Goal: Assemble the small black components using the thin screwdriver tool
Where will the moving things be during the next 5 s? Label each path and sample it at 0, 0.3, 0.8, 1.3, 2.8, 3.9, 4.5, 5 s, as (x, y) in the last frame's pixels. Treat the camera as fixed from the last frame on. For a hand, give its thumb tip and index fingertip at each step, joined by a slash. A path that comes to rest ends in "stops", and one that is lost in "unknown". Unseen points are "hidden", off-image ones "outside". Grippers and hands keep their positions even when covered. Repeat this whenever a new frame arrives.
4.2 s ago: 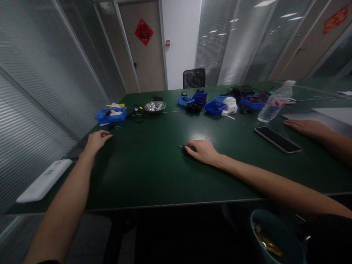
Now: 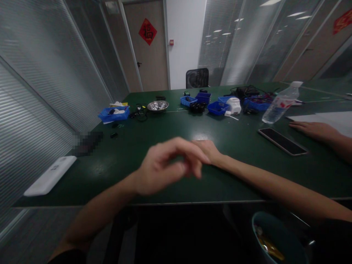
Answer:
small black component: (114, 135) (115, 134) (116, 133) (173, 150) stops
right hand: (189, 148)/(189, 147) (189, 147)/(189, 147) (189, 148)/(189, 147) (188, 150)/(188, 146) (188, 154)/(183, 148) (188, 153)/(183, 147) (187, 154)/(183, 149) (186, 156)/(185, 152)

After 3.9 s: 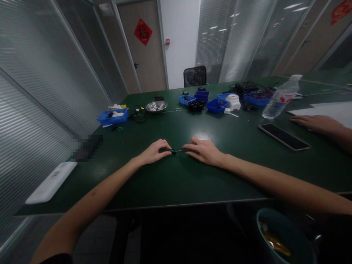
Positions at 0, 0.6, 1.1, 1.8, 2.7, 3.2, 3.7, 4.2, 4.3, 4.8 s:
thin black-handled screwdriver: (187, 150) (187, 151) (188, 153) (188, 152) (188, 154) (193, 144) (198, 135) stops
small black component: (172, 152) (172, 152) (173, 153) (174, 153) (177, 154) (176, 155) (179, 158) (157, 140) (148, 137) (115, 135)
left hand: (172, 153)/(173, 153) (172, 154)/(172, 153) (174, 156)/(174, 154) (176, 157)/(176, 156) (180, 159)/(177, 156) (178, 159)/(176, 155) (179, 161)/(183, 160) (156, 143)/(158, 140) (148, 140)/(149, 137) (118, 137)/(115, 137)
right hand: (188, 154)/(183, 148) (187, 154)/(183, 149) (187, 157)/(185, 153) (186, 156)/(188, 154) (185, 157)/(188, 156) (189, 145)/(191, 146) (194, 134)/(197, 141) stops

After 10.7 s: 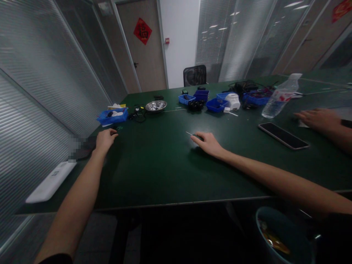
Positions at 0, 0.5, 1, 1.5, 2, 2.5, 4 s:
left hand: (117, 135)/(117, 133) (113, 137)/(116, 135) (114, 139)/(113, 141) (114, 133)/(113, 132) (119, 134)/(118, 134) stops

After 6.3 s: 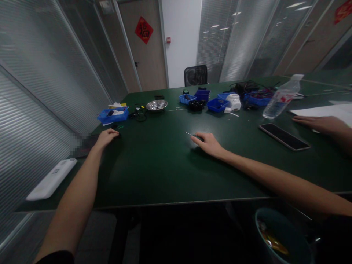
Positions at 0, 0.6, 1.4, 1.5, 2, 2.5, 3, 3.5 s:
thin black-handled screwdriver: (196, 136) (196, 136) (195, 137) (194, 139) (190, 152) (190, 153) (189, 153) (187, 155)
small black component: (117, 135) (118, 136) (143, 137) (156, 141) (174, 154) (174, 154) (175, 154) (177, 155)
left hand: (119, 135)/(118, 134) (119, 134)/(117, 134) (144, 137)/(145, 137) (157, 143)/(157, 142) (176, 158)/(176, 151) (176, 158)/(176, 155) (177, 158)/(176, 155) (179, 159)/(178, 156)
right hand: (192, 137)/(195, 143) (192, 138)/(194, 143) (191, 139)/(193, 144) (190, 141)/(193, 145) (188, 157)/(185, 153) (189, 157)/(184, 154) (188, 157)/(183, 154) (186, 159)/(181, 155)

